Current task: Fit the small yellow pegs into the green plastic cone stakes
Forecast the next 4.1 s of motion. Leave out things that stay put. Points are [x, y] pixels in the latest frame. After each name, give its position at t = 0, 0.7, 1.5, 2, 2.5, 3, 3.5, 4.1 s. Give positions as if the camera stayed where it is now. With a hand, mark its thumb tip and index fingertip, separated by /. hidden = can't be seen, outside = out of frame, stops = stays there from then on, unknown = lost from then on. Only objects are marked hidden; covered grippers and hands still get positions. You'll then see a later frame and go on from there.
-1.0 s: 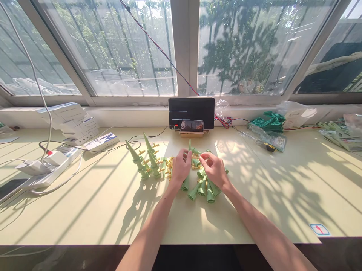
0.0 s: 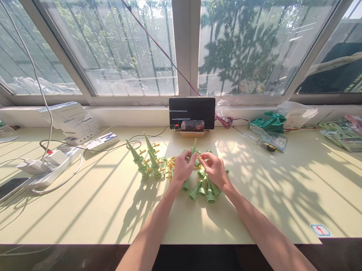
right hand: [199, 159]/[199, 159] [199, 158]/[200, 161] [202, 155]/[204, 167] [200, 159]/[199, 158] [202, 156]/[204, 167] [200, 159]/[200, 158] [201, 156]/[203, 166] [200, 158]/[200, 161]

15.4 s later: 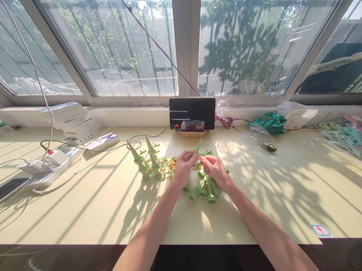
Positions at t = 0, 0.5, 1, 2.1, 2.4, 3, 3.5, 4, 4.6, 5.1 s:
green plastic cone stake: [197, 150] [198, 150] [198, 150] [198, 151] [200, 151] [199, 153] [198, 153] [195, 154] [172, 178] [131, 177]
small yellow peg: [200, 155] [200, 155] [201, 155] [201, 155] [201, 157] [201, 158] [200, 157] [199, 158] [177, 184] [137, 182]
left hand: [201, 155]/[198, 154] [201, 155]/[198, 154] [201, 155]/[199, 154] [199, 153]/[201, 155] [200, 154]/[204, 156] [201, 156]/[203, 159] [200, 154]/[203, 159] [199, 155]/[199, 156] [175, 182]/[173, 180] [136, 177]/[134, 180]
right hand: [200, 157]/[203, 167] [200, 157]/[204, 167] [200, 156]/[205, 167] [200, 157]/[205, 168] [198, 159]/[204, 171] [199, 161]/[204, 173] [199, 161]/[204, 172] [202, 156]/[207, 167] [208, 152]/[208, 163] [206, 155]/[208, 166]

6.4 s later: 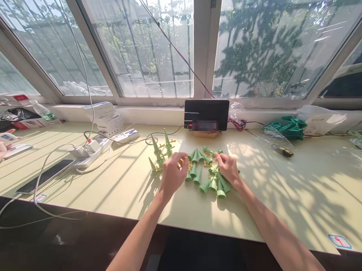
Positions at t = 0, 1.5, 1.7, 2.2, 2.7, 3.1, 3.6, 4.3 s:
green plastic cone stake: [208, 152] [207, 156] [207, 157] [205, 151] [198, 148] stops
left hand: [186, 158]/[188, 157] [202, 157]/[202, 160] [202, 155]/[202, 159] [204, 151]/[206, 158] [200, 146]/[203, 144] stops
right hand: [215, 153]/[217, 164] [209, 161]/[210, 161] [210, 159]/[210, 162] [211, 156]/[210, 156] [209, 159]/[207, 159] [204, 168]/[204, 166] [205, 166]/[205, 163] [215, 158]/[211, 159]

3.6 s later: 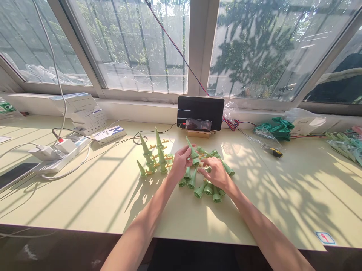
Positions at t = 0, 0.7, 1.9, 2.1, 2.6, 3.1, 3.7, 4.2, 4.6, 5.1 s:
small yellow peg: hidden hidden [215, 181] [215, 180] [212, 179] [212, 161] [204, 154] stops
right hand: [199, 168]/[199, 165] [210, 160]/[206, 160] [216, 184]/[214, 185] [218, 185]/[218, 186] [218, 182]/[218, 185] [214, 163]/[214, 167] [202, 157]/[203, 153] [203, 156]/[206, 155] stops

